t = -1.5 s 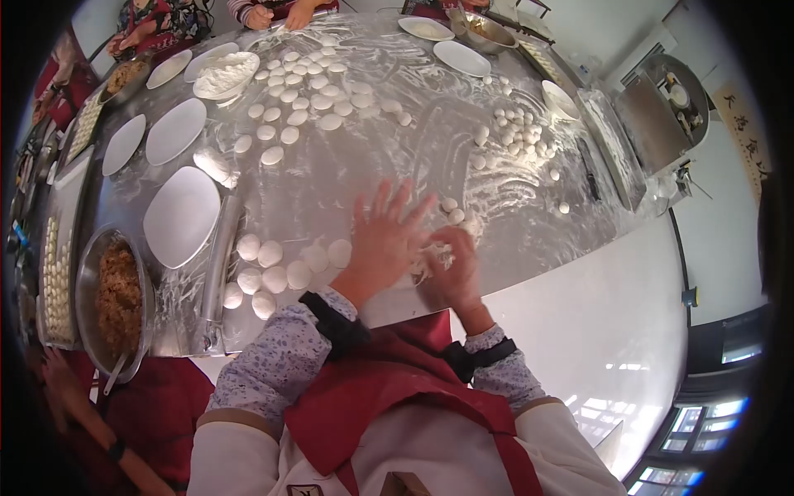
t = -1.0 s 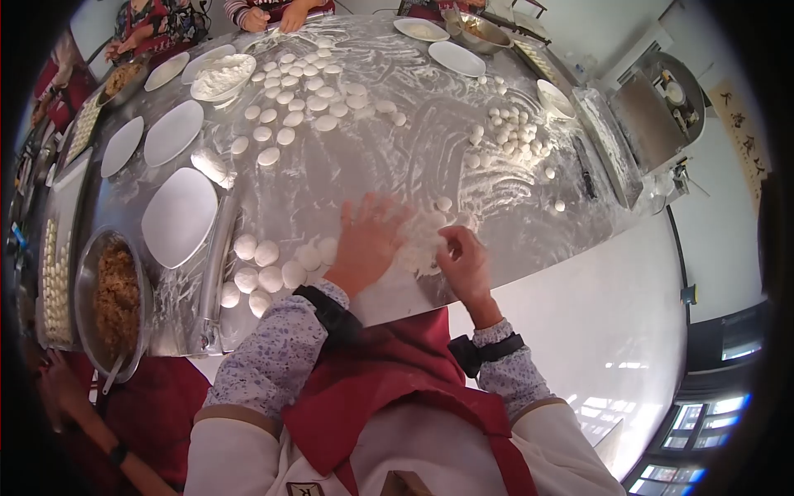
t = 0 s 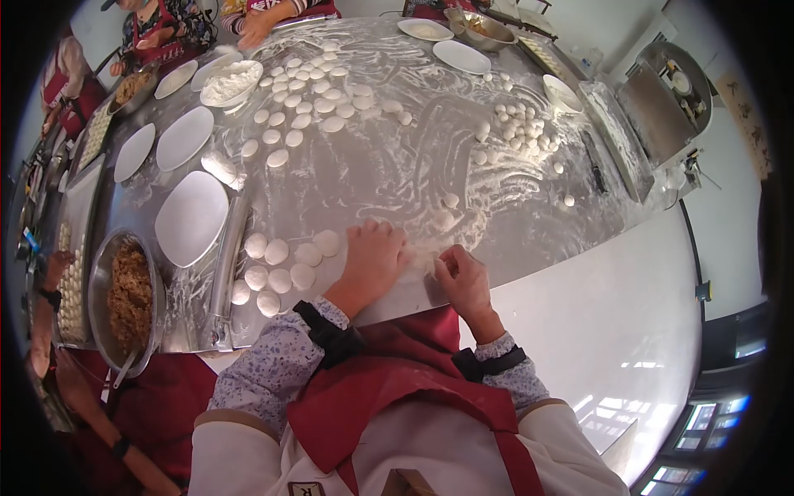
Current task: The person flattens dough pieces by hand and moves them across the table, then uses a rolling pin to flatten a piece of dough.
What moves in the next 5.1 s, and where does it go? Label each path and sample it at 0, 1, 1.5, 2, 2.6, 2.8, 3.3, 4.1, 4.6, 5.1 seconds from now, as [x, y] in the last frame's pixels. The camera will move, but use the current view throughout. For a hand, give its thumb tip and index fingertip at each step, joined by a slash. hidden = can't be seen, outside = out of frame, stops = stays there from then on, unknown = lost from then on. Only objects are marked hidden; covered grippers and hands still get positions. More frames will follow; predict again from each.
flattened dough piece: [308, 254] [308, 254] [308, 254] [308, 254] [308, 254] [308, 254] [308, 254] [308, 254] [308, 254] [279, 238]
left hand: [408, 257]/[402, 244] [415, 249]/[422, 206] [441, 238]/[451, 204] [423, 224]/[433, 183] [405, 238]/[406, 202] [412, 227]/[410, 185] [439, 242]/[438, 205] [468, 255]/[478, 222] [353, 245]/[351, 208] [324, 291]/[296, 249]
right hand: [440, 264]/[443, 258] [443, 283]/[444, 262] [441, 282]/[443, 262] [411, 265]/[417, 252] [415, 259]/[423, 245] [401, 271]/[406, 258] [449, 220]/[448, 202] [489, 240]/[483, 233] [486, 240]/[479, 235] [483, 241]/[475, 238]

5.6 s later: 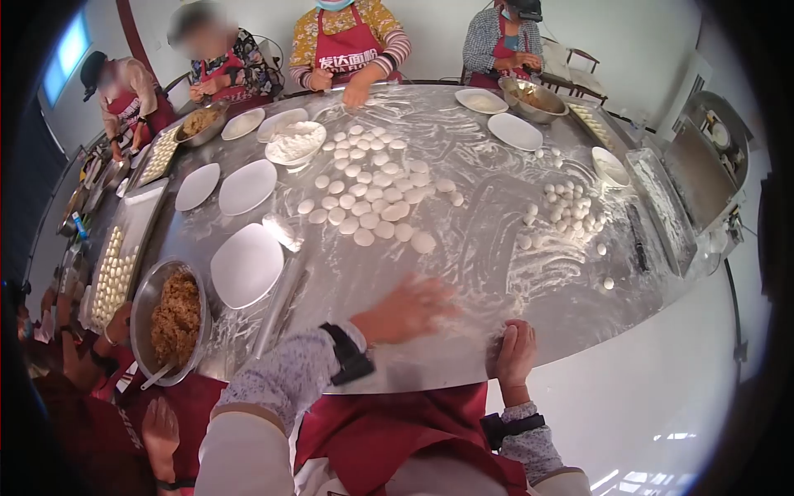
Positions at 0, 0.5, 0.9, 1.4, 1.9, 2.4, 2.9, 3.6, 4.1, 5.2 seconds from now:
white dough piece: hidden hidden hidden hidden [367, 336] [354, 343] [343, 346] [322, 350] stops
left hand: [437, 327]/[457, 303] [463, 211]/[465, 191] [543, 254]/[546, 236] [452, 319]/[475, 303] [374, 330]/[388, 310] [367, 336]/[376, 321] [392, 289]/[392, 252] [427, 309]/[431, 272] [411, 319]/[416, 288] [418, 319]/[421, 291]
right hand: [513, 327]/[509, 323] [509, 328]/[506, 325] [509, 329]/[507, 326] [506, 329]/[506, 327] [492, 335]/[493, 326] [426, 346]/[428, 329] [426, 347]/[427, 325] [423, 339]/[426, 317] [430, 341]/[437, 324] [425, 350]/[423, 336]

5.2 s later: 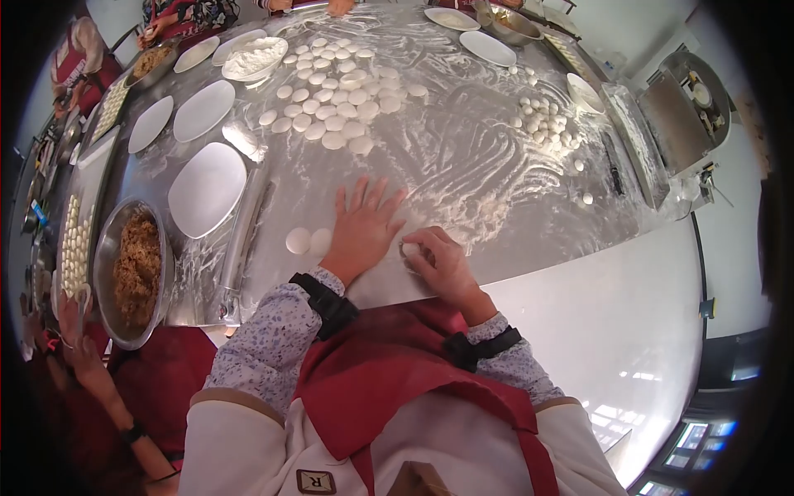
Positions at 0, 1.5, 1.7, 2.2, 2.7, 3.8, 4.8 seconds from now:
left hand: [399, 222]/[401, 191] [381, 224]/[398, 201] [331, 191]/[329, 157] [353, 126]/[339, 94] [284, 135]/[296, 136] [299, 131]/[287, 110] [311, 143]/[299, 128]
right hand: [411, 255]/[408, 238] [482, 232]/[478, 222] [486, 233]/[480, 223] [479, 233]/[475, 226] [328, 302]/[320, 281] [327, 316]/[332, 306] [341, 312]/[329, 282]

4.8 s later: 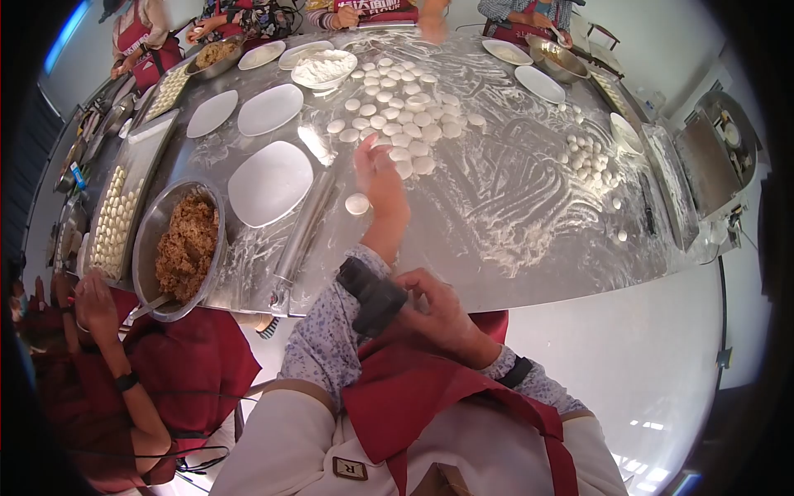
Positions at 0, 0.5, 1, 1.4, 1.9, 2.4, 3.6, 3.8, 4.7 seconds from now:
left hand: [384, 155]/[374, 140] [415, 205]/[415, 170] [420, 183]/[424, 154] [442, 199]/[448, 171] [444, 198]/[448, 170] [446, 196]/[445, 171] [439, 195]/[444, 171] [440, 191]/[449, 166] [432, 164]/[434, 141]
right hand: [399, 312]/[392, 283] [410, 309]/[402, 282] [532, 253]/[544, 230] [603, 229]/[632, 220] [598, 155]/[610, 158] [595, 142]/[585, 139] [557, 133]/[548, 119] [533, 165]/[527, 141] [602, 175]/[611, 169]

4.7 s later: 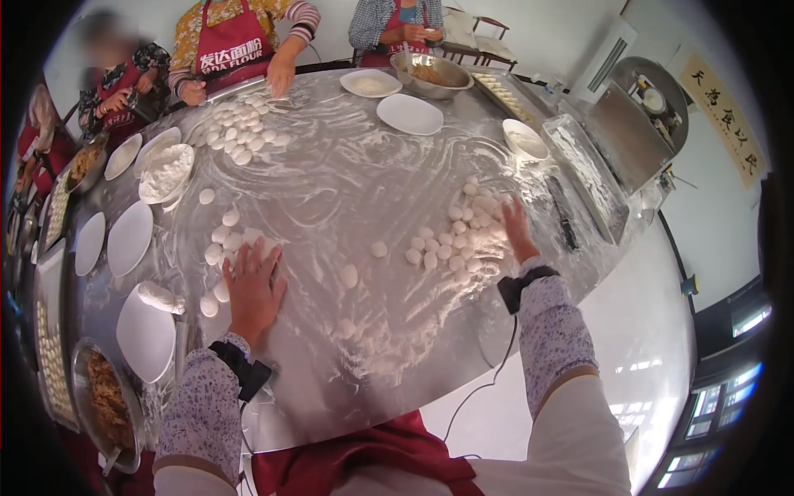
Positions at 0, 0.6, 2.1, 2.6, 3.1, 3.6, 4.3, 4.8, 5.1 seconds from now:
white dough piece: hidden hidden [315, 366] [302, 388] [258, 398] [235, 402] [199, 407] stops
left hand: [281, 280]/[276, 251] [282, 271]/[276, 242] [298, 375]/[294, 348] [306, 400]/[302, 382] [268, 410]/[260, 396] [280, 371]/[262, 339] [295, 387]/[287, 355] [307, 357]/[302, 327] [294, 365]/[281, 329]
right hand: [499, 205]/[511, 192] [414, 233]/[411, 203] [366, 343]/[357, 313] [352, 337]/[339, 318] [330, 398]/[328, 383] [330, 409]/[325, 390] [334, 411]/[330, 394] [333, 410]/[329, 394] [312, 397]/[311, 386]

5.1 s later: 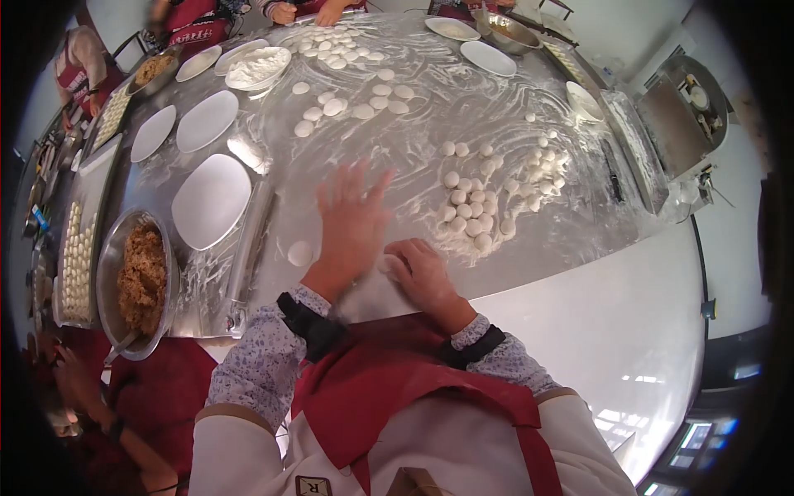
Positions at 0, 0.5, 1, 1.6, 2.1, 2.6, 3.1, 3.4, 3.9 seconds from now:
white dough piece: [388, 263] [348, 264] [309, 265] stops
white dough piece: hidden hidden hidden [395, 250] [394, 258] hidden hidden hidden [356, 248]
white dough piece: hidden hidden hidden hidden hidden [473, 246] [402, 255] [401, 257] hidden
left hand: [390, 214]/[389, 172] [405, 238]/[405, 203] [433, 225]/[436, 185] [383, 223]/[384, 192] [388, 219]/[388, 185] [436, 236]/[440, 204] [396, 221]/[395, 193] [398, 220]/[397, 189] [435, 234]/[442, 202]
right hand: [392, 262]/[392, 252] [439, 232]/[439, 210] [440, 242]/[449, 222] [400, 262]/[403, 239] [395, 268]/[399, 248] [472, 254]/[480, 235] [395, 264]/[406, 244] [398, 266]/[406, 245] [462, 244]/[471, 223]

